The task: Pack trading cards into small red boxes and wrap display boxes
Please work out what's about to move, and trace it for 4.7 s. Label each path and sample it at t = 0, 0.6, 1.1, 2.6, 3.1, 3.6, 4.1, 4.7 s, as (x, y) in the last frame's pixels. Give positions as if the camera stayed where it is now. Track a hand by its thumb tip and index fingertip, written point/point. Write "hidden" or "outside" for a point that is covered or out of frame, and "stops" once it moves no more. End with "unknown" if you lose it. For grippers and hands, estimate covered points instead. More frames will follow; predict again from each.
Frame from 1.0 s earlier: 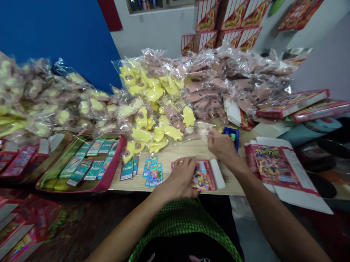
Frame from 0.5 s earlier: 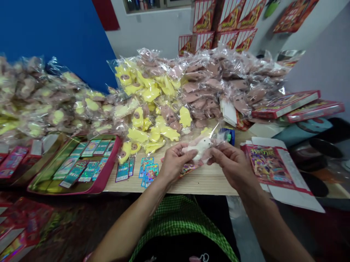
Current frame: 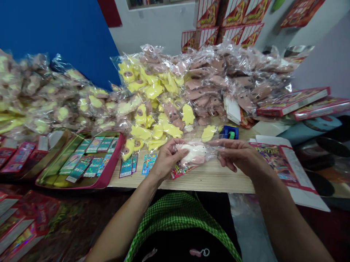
small red printed box: (183, 169) (183, 169) (190, 156) (182, 170) (182, 170) (182, 170) (182, 170) (195, 167)
pink and cream toy in clear bag: (193, 154) (193, 152) (204, 146) hidden hidden hidden hidden hidden
small bunch of trading cards: hidden hidden hidden hidden hidden hidden (152, 151) (216, 130)
left hand: (190, 150)/(184, 144) (188, 152)/(180, 149) (198, 172)/(185, 143) (132, 188)/(134, 172) unknown
right hand: (216, 149)/(212, 148) (216, 141)/(223, 150) (219, 135)/(217, 135) (158, 184)/(151, 175) (159, 182)/(151, 176) (157, 188)/(150, 181) (166, 144)/(167, 153) (225, 127)/(224, 125)

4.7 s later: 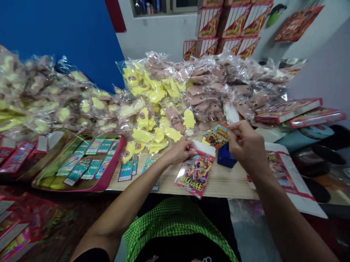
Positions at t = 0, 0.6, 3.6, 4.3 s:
small red printed box: (196, 172) (188, 154) (195, 147) (196, 151)
left hand: (196, 153)/(192, 154) (183, 150)/(182, 150) (189, 153)/(198, 148) (191, 153)/(195, 150)
right hand: (227, 133)/(225, 131) (201, 147)/(196, 152) unknown

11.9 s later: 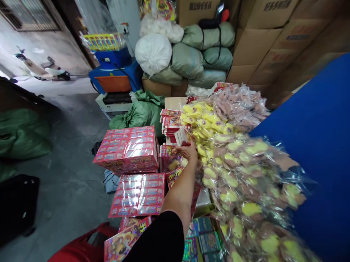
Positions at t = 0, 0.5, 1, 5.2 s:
stack of flat red box blanks: (180, 136) (195, 128) outside hidden
left hand: (188, 141)/(181, 142) (192, 126)/(173, 127) outside unknown

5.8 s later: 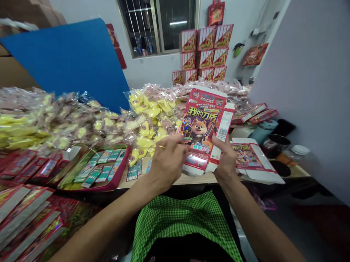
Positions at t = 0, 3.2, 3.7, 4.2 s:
stack of flat red box blanks: (203, 131) hidden (235, 160) (248, 167)
right hand: (211, 137)/(213, 125) (339, 152)/(309, 143) (268, 152)/(259, 164) (257, 145)/(246, 142)

